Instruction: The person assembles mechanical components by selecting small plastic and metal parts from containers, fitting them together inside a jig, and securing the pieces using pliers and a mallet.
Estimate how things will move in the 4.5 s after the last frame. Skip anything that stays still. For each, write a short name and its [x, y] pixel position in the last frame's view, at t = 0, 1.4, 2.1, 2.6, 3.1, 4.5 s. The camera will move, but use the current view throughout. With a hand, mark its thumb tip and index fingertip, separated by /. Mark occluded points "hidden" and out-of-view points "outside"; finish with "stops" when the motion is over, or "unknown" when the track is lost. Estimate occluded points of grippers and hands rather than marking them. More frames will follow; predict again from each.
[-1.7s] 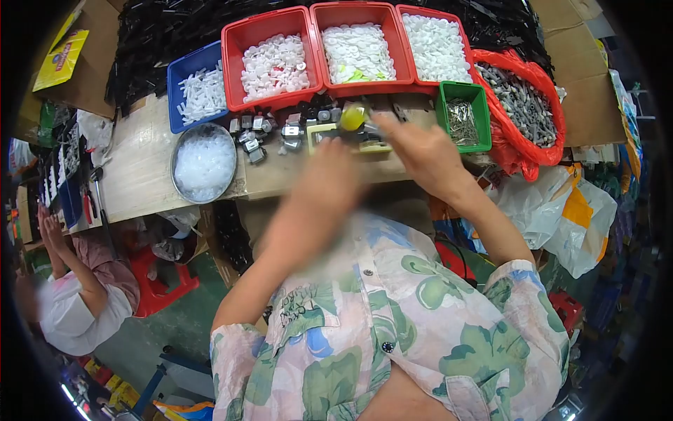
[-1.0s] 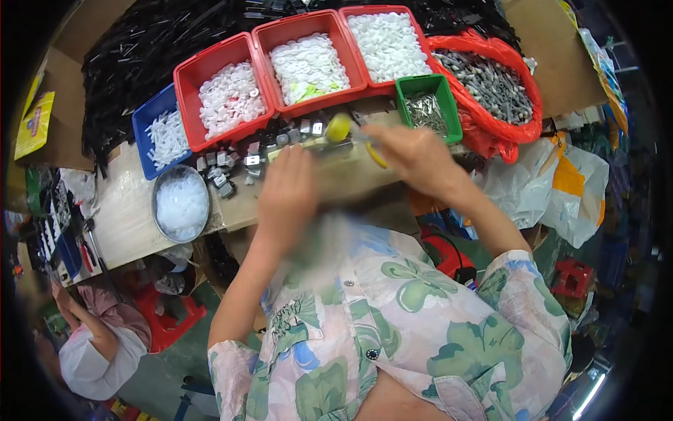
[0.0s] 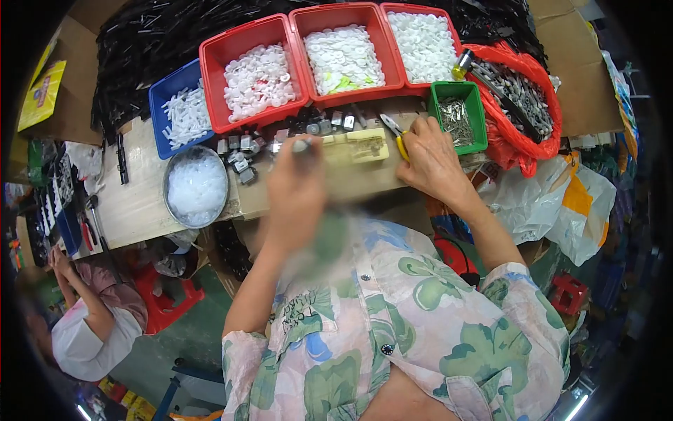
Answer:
yellow-handled pliers: [400, 135] [383, 155] [391, 135] [397, 131] stops
long black plastic housing: [122, 159] [122, 159] [116, 166] [126, 176] [315, 175] [288, 149]
left hand: [323, 167]/[319, 144] [303, 214]/[310, 220] [129, 181]/[124, 184] [131, 209]/[130, 207] [301, 187]/[303, 179] [271, 140]/[270, 135]
right hand: [409, 157]/[413, 149] [397, 177]/[391, 163] [398, 154]/[404, 136] [377, 158]/[371, 141] [344, 179]/[336, 171] [293, 150]/[284, 137]

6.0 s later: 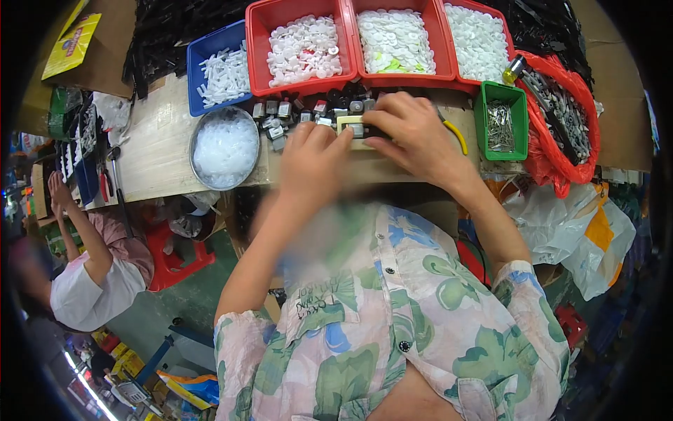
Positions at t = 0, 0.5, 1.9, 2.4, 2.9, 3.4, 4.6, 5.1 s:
small white gear on metal pin: hidden hidden [382, 165] [374, 165] [373, 158] [367, 152] [370, 129] [375, 129]
left hand: [335, 149]/[347, 131] [303, 152]/[303, 140] [363, 175]/[367, 166] [357, 168]/[358, 161] [362, 163]/[364, 161] [360, 164]/[361, 162] [364, 155]/[369, 135] [372, 136]/[371, 118]
right hand: [373, 141]/[375, 124] [492, 133]/[494, 128] [393, 173]/[401, 168] [388, 171]/[398, 166] [381, 164]/[390, 157] [377, 157]/[377, 149] [383, 131]/[377, 120] [494, 116]/[494, 110]

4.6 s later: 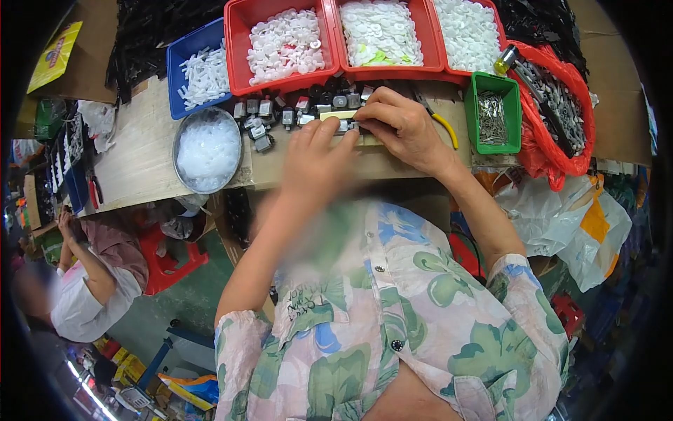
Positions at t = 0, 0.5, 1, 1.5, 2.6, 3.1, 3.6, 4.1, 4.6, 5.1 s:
white plastic gear: hidden hidden hidden hidden [419, 98] [417, 104] [377, 124] hidden hidden hidden
thin metal pin: hidden hidden hidden [488, 112] [426, 103] [422, 103] [381, 123] hidden hidden hidden
left hand: [349, 152]/[353, 132] [356, 133]/[354, 114] [381, 20]/[388, 10] [378, 22]/[381, 20] [414, 90]/[415, 92] [408, 102]/[410, 105] [367, 133]/[366, 122] [360, 155]/[365, 138] [363, 157]/[368, 138] [379, 154]/[381, 136]
right hand: [368, 127]/[362, 116] [485, 109]/[486, 102] [482, 117]/[487, 114] [488, 109]/[492, 109] [429, 106]/[437, 100] [423, 106]/[425, 100] [393, 122]/[397, 116] [373, 129]/[376, 122] [373, 130]/[375, 124] [427, 113]/[430, 109]

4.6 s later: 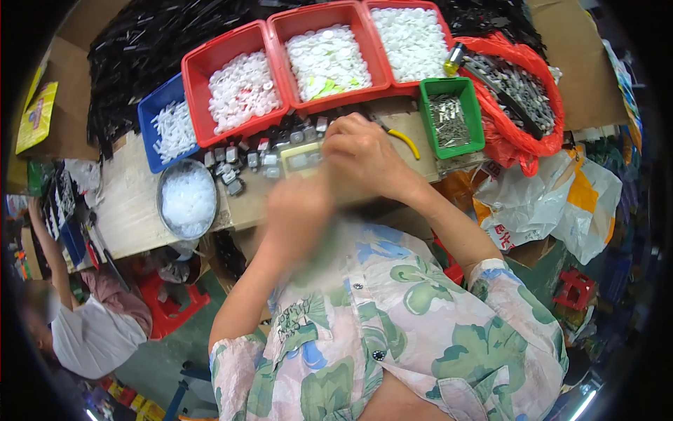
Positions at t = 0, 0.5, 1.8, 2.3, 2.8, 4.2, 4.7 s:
white plastic gear: hidden hidden hidden [404, 121] [402, 126] [349, 142] hidden
thin metal pin: hidden hidden hidden [412, 120] [409, 127] [352, 146] hidden
left hand: [327, 186]/[327, 167] [338, 180]/[337, 164] [424, 58]/[421, 63] [392, 145]/[393, 120] [399, 159]/[403, 136] [360, 165]/[347, 132] [326, 190]/[326, 167]
right hand: [331, 159]/[331, 152] [375, 134]/[378, 129] [457, 119]/[458, 117] [427, 121]/[432, 116] [419, 132]/[429, 126] [362, 152]/[362, 142] [339, 155]/[339, 150]

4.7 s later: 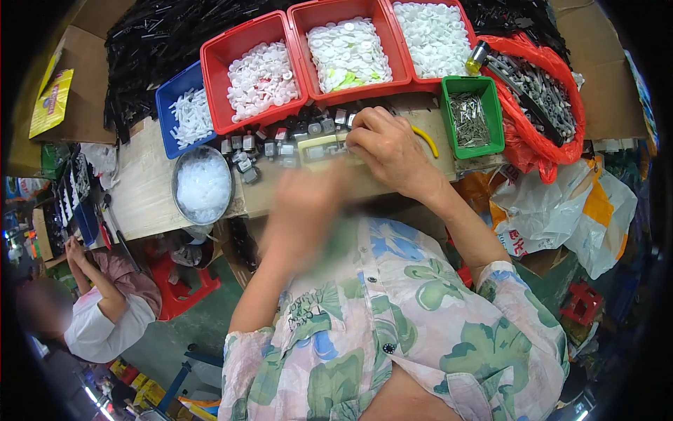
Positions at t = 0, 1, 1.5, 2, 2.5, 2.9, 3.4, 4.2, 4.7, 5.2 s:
white plastic stick: hidden hidden hidden hidden [166, 117] [185, 181] [263, 148] [193, 223] [219, 200] [289, 165]
gray plastic shaft with white tip: hidden hidden hidden hidden [501, 62] [485, 70] [356, 129] [362, 127] [341, 142] [333, 157]
left hand: [342, 183]/[343, 161] [355, 172]/[355, 152] [280, 147]/[278, 132] [203, 81]/[200, 78] [165, 120]/[165, 114] [193, 171]/[192, 165] [241, 164]/[238, 154] [198, 219]/[196, 216] [208, 213]/[206, 209] [280, 183]/[273, 171]
right hand: [356, 149]/[356, 144] [508, 71]/[507, 65] [503, 66]/[504, 55] [515, 73]/[521, 69] [502, 69]/[507, 62] [483, 74]/[485, 64] [357, 137]/[352, 123] [366, 131]/[365, 117] [344, 148]/[340, 132] [344, 163]/[337, 144]

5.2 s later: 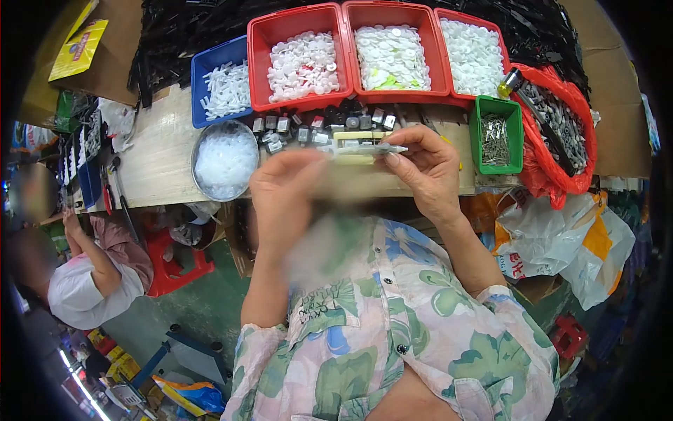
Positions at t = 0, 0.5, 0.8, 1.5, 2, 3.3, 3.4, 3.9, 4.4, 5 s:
white plastic stick: [332, 151] [339, 154] [355, 154] [372, 141] hidden hidden hidden hidden hidden hidden
gray plastic shaft with white tip: [379, 149] [368, 153] [381, 154] [401, 144] [404, 146] hidden hidden hidden hidden hidden
long black plastic cover: hidden hidden hidden hidden hidden [528, 40] [513, 43] [423, 75] [405, 132] [370, 146]
left hand: [320, 167]/[314, 154] [322, 167]/[318, 155] [338, 168]/[336, 158] [363, 156]/[363, 139] [383, 150]/[385, 140] [388, 148]/[391, 138] [394, 142]/[399, 126] [403, 126]/[397, 97] [376, 142]/[375, 128] [324, 139]/[318, 122]
right hand: [388, 157]/[384, 138] [383, 161]/[378, 144] [388, 162]/[380, 145] [428, 146]/[425, 142] [418, 148]/[419, 142] [530, 51]/[534, 37] [518, 54]/[525, 38] [424, 97]/[416, 54] [421, 148]/[425, 114] [384, 158]/[388, 136]

